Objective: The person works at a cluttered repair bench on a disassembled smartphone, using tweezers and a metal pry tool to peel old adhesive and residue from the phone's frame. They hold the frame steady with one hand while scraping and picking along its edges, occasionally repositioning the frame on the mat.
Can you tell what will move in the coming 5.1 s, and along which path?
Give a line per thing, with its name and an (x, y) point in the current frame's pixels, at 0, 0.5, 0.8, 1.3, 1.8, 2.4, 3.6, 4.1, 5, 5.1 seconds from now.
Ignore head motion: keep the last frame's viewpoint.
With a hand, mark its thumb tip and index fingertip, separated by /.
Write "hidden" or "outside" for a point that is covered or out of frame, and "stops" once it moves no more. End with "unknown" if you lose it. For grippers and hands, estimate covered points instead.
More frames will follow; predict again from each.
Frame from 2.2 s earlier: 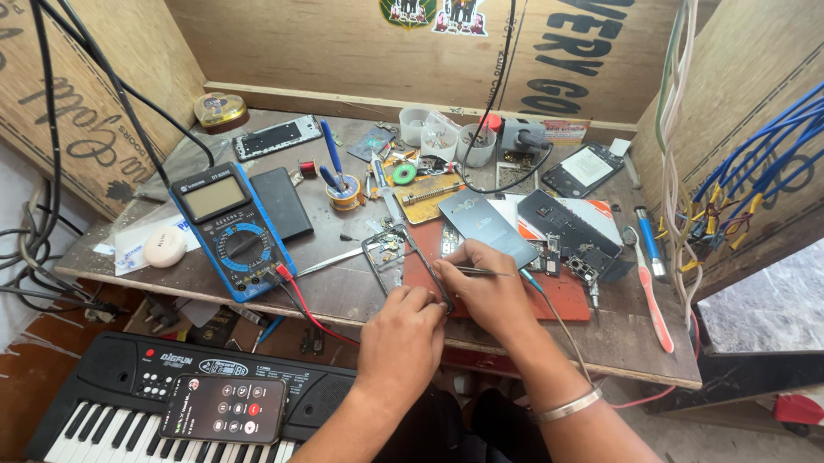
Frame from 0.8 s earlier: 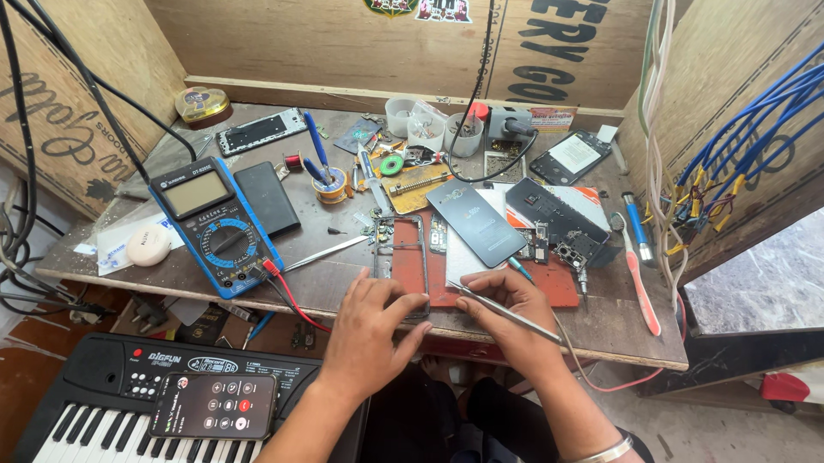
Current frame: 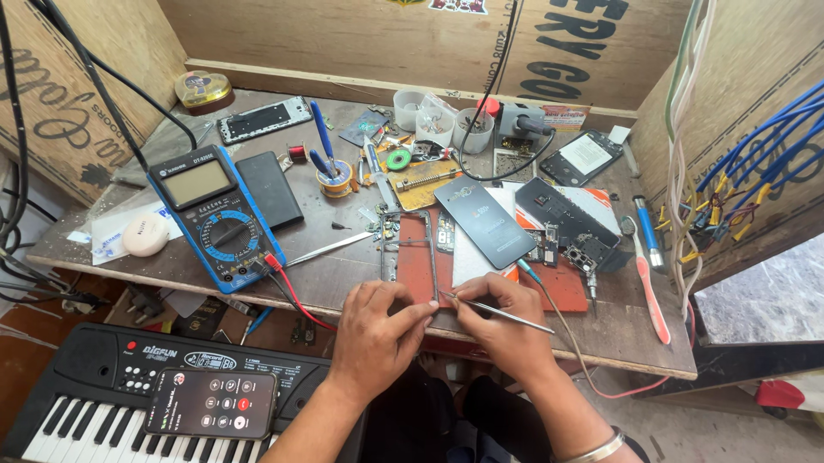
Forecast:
metal tweezers: (502, 314) (501, 321) (505, 320) (499, 305) (502, 301) (502, 299) (491, 295) (504, 300) stops
right hand: (456, 302)/(462, 298) (451, 302)/(461, 300) (449, 299)/(458, 300) (452, 292)/(460, 289) (450, 291)/(457, 288) (449, 285)/(455, 283) (446, 274)/(452, 274) (457, 289)/(462, 287) (450, 294)/(460, 295) (451, 294)/(460, 294)

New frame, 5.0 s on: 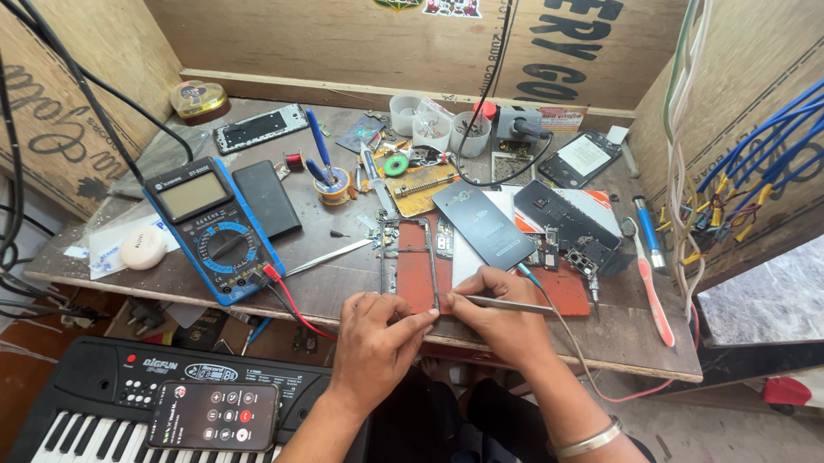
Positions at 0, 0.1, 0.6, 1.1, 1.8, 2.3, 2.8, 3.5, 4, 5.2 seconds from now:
metal tweezers: (502, 304) (504, 302) (509, 307) (502, 312) (518, 313) (499, 323) (493, 329) stops
left hand: (424, 328)/(432, 314) (426, 328)/(431, 313) (426, 329)/(432, 315) (428, 329)/(423, 318) (424, 332)/(414, 296) (414, 328)/(412, 306) (415, 327)/(406, 312) stops
right hand: (449, 298)/(459, 298) (449, 298)/(459, 297) (453, 302)/(462, 307) (454, 309)/(466, 309) (464, 308)/(474, 305) (451, 325)/(458, 318) (447, 331)/(449, 319) (447, 320)/(454, 312) (447, 326)/(454, 318) (447, 329)/(452, 316)

